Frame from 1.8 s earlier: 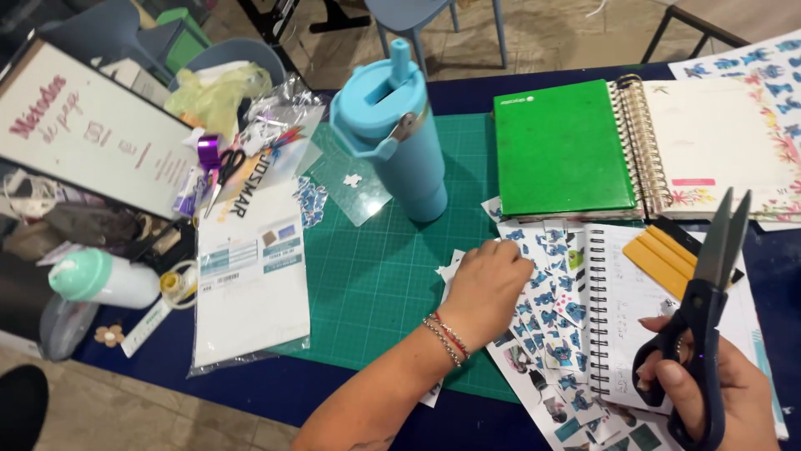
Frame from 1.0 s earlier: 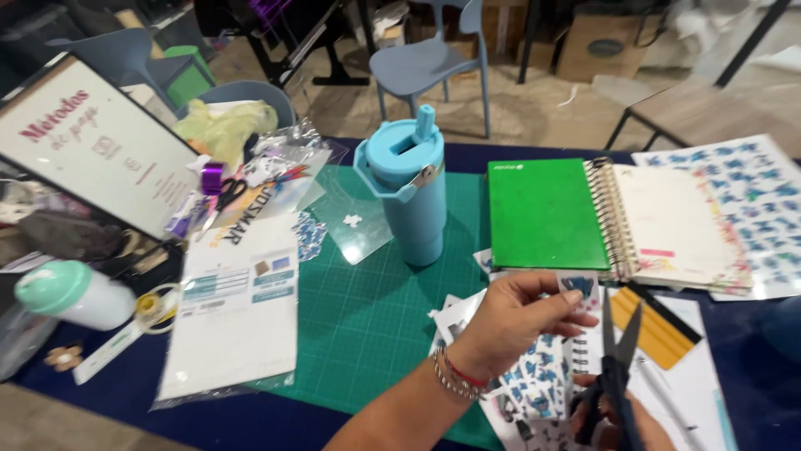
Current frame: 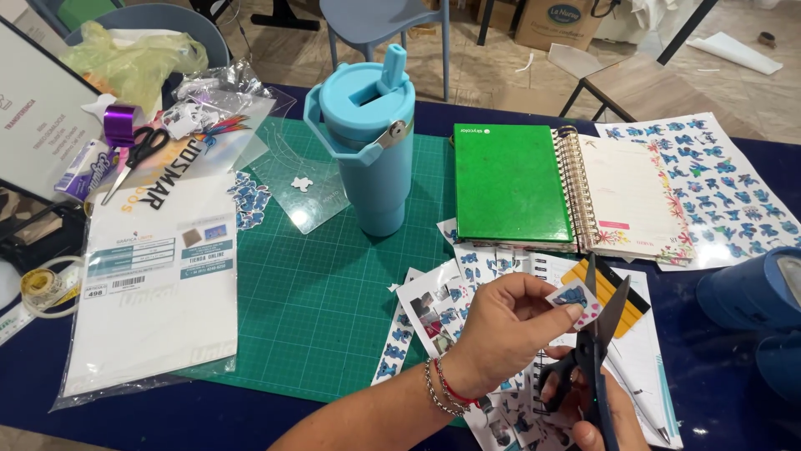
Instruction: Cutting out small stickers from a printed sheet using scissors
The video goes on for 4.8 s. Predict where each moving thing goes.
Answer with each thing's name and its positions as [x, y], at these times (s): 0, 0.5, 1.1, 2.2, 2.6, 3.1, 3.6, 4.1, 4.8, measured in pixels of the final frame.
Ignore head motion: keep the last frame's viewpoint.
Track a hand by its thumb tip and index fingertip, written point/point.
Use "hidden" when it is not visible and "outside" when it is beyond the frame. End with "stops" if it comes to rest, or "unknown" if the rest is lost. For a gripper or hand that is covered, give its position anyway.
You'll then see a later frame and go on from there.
large dark-handled scissors: [591, 351] [594, 357] [588, 358] [573, 361] [578, 358] [586, 357] stops
left hand: [578, 311]/[559, 300] [583, 318]/[562, 307] [577, 321]/[557, 311] [557, 291]/[548, 273] [567, 304]/[559, 288] [574, 310]/[560, 298] [575, 311]/[558, 299] [579, 320]/[565, 304] [565, 303]/[562, 286]
right hand: [582, 418]/[555, 359] [592, 433]/[568, 378] [589, 435]/[555, 375] [578, 432]/[545, 384] [587, 438]/[543, 378] [586, 433]/[551, 380] [581, 430]/[553, 381] [591, 430]/[558, 377] [588, 425]/[556, 377]

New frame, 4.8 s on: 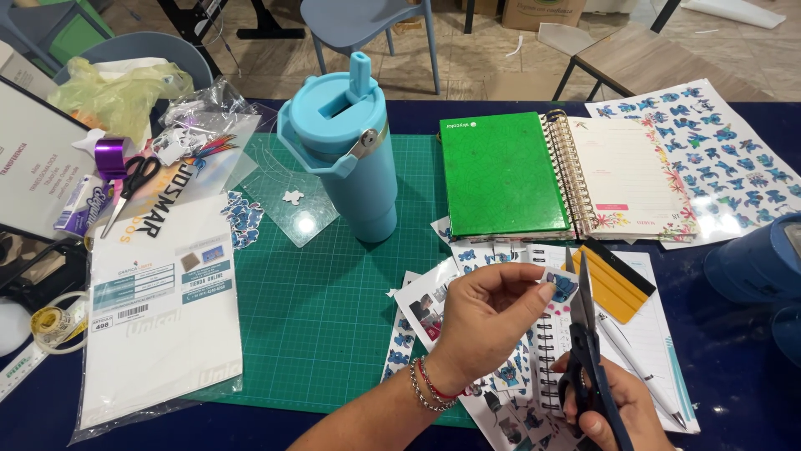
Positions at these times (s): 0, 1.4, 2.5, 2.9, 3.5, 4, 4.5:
small blue character sticker with pink hearts: [561, 286] [525, 288] [509, 276] [518, 267] [537, 280] stops
left hand: [549, 292]/[545, 276] [517, 282]/[524, 276] [525, 286]/[534, 272] [528, 278]/[539, 265] [535, 287]/[534, 271] [538, 287]/[534, 275] [539, 290]/[537, 278]
right hand: [586, 413]/[556, 366] [578, 414]/[552, 375] [580, 423]/[543, 361] [578, 421]/[542, 360] [575, 422]/[541, 362] [574, 422]/[540, 354] [575, 415]/[544, 360]

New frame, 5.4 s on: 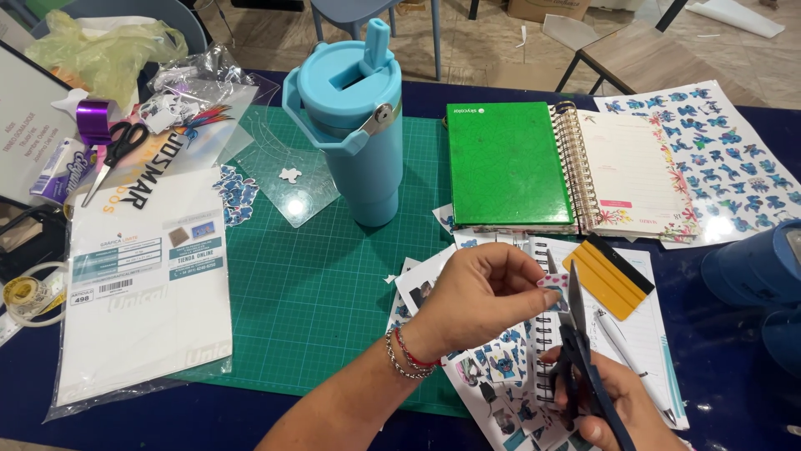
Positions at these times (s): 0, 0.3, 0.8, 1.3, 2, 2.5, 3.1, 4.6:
small blue character sticker with pink hearts: [554, 291] [556, 291] [564, 291] [573, 302] [568, 302] [562, 293] [551, 280] [545, 276]
left hand: [554, 294]/[544, 286] [557, 296]/[544, 287] [561, 299]/[547, 285] [569, 309]/[556, 296] [566, 309]/[552, 297] [558, 297]/[552, 283] [544, 280]/[546, 266] [539, 275]/[536, 273]
right hand: [583, 419]/[545, 360] [583, 411]/[549, 364] [582, 416]/[554, 365] [586, 415]/[554, 361] [585, 417]/[557, 368] [588, 417]/[561, 370] [587, 416]/[557, 373] [587, 418]/[554, 375]

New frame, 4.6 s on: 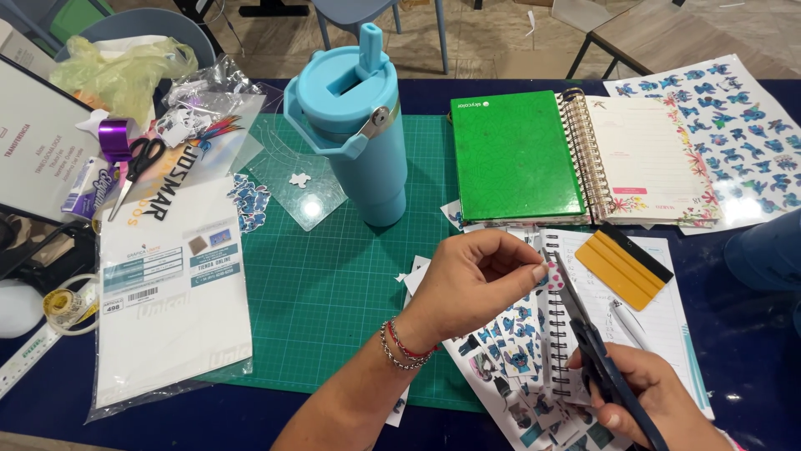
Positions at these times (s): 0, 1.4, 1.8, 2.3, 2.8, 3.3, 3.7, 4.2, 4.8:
large dark-handled scissors: [588, 338] [602, 311] [629, 307] [666, 300] [667, 311] [666, 311] [644, 317] [585, 321] [603, 310]
small blue character sticker with pink hearts: [548, 273] [355, 255] [233, 210] hidden hidden hidden hidden hidden hidden
strip of blue character stickers: hidden [498, 302] [498, 302] [498, 302] [498, 302] [498, 302] [504, 299] [412, 342] [493, 241]
left hand: [542, 273]/[539, 271] [352, 255]/[352, 247] [250, 211]/[243, 206] [519, 306]/[513, 263] [458, 312]/[456, 263] [502, 304]/[472, 280] [497, 312]/[475, 285] [401, 263]/[405, 249] [457, 225]/[447, 204]
right hand: [600, 414]/[567, 371] [530, 353]/[515, 330] [558, 340]/[544, 315] [627, 351]/[619, 328] [628, 360]/[617, 353] [627, 365]/[619, 369] [613, 373]/[609, 341] [583, 392]/[563, 354] [607, 384]/[574, 337]

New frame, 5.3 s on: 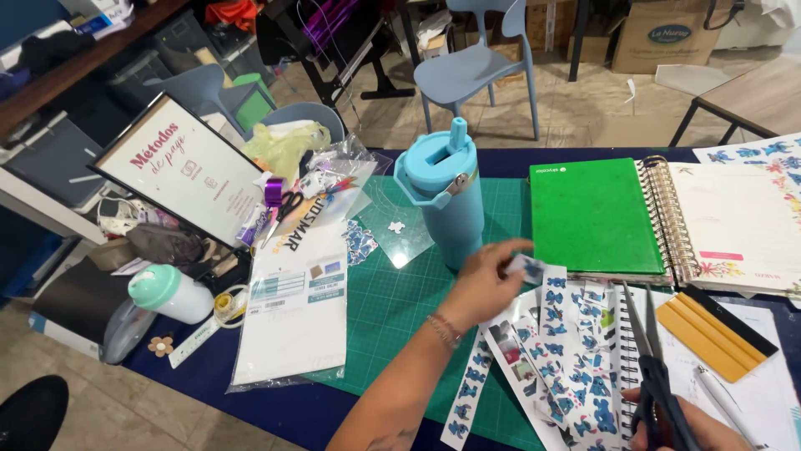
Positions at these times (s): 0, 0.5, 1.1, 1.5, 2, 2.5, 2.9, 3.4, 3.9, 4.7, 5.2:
large dark-handled scissors: [653, 373] [672, 386] [669, 375] [676, 383] [661, 384] [666, 382] [659, 384] [672, 382] [675, 385] [657, 383] [653, 386]
small blue and orange character sticker: [526, 268] [634, 318] [641, 328] [641, 328] [617, 324] [624, 322] [613, 325] [636, 337] [634, 334] [603, 304] [604, 316]
left hand: [522, 276]/[531, 251] [631, 322]/[620, 305] [635, 335]/[623, 318] [633, 332]/[622, 315] [610, 327]/[608, 310] [614, 325]/[609, 311] [604, 326]/[605, 312] [624, 339]/[617, 323] [622, 334]/[618, 317] [585, 298]/[578, 279] [591, 305]/[595, 292]
right hand: [645, 442]/[626, 393] [668, 426]/[638, 396] [665, 445]/[634, 387] [678, 447]/[643, 399] outside/[634, 410] outside/[639, 410] outside/[631, 409] [668, 448]/[642, 406] outside/[654, 420] outside/[635, 414] outside/[628, 409]

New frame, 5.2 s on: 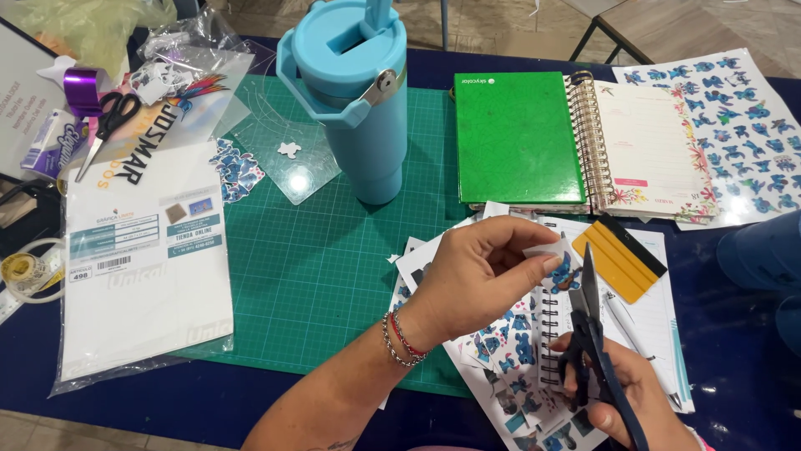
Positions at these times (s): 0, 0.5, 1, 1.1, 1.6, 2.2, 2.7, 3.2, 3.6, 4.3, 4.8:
large dark-handled scissors: [587, 330] [591, 328] [597, 328] [600, 328] [608, 325] [609, 319] [594, 329] [594, 332] [594, 332] [595, 332] [610, 332]
small blue and orange character sticker: [554, 267] [558, 266] [564, 268] [566, 268] [578, 271] [552, 260] [564, 253] [582, 271] [583, 271] [589, 273] [593, 279]
left hand: [554, 262]/[557, 245] [555, 264]/[558, 245] [561, 266]/[560, 248] [563, 267]/[560, 248] [569, 275]/[560, 252] [543, 250]/[561, 223] [556, 271]/[568, 230] [575, 288]/[578, 259] [575, 290]/[575, 266] [574, 283]/[578, 265] [584, 295]/[571, 275]
right hand: [596, 408]/[556, 349] [597, 405]/[561, 352] [600, 401]/[566, 351] [600, 401]/[571, 355] [602, 395]/[587, 361] [602, 396]/[569, 346] [595, 404]/[554, 342] [594, 409]/[554, 336] [594, 412]/[554, 336] [596, 409]/[561, 349] [606, 410]/[571, 351]

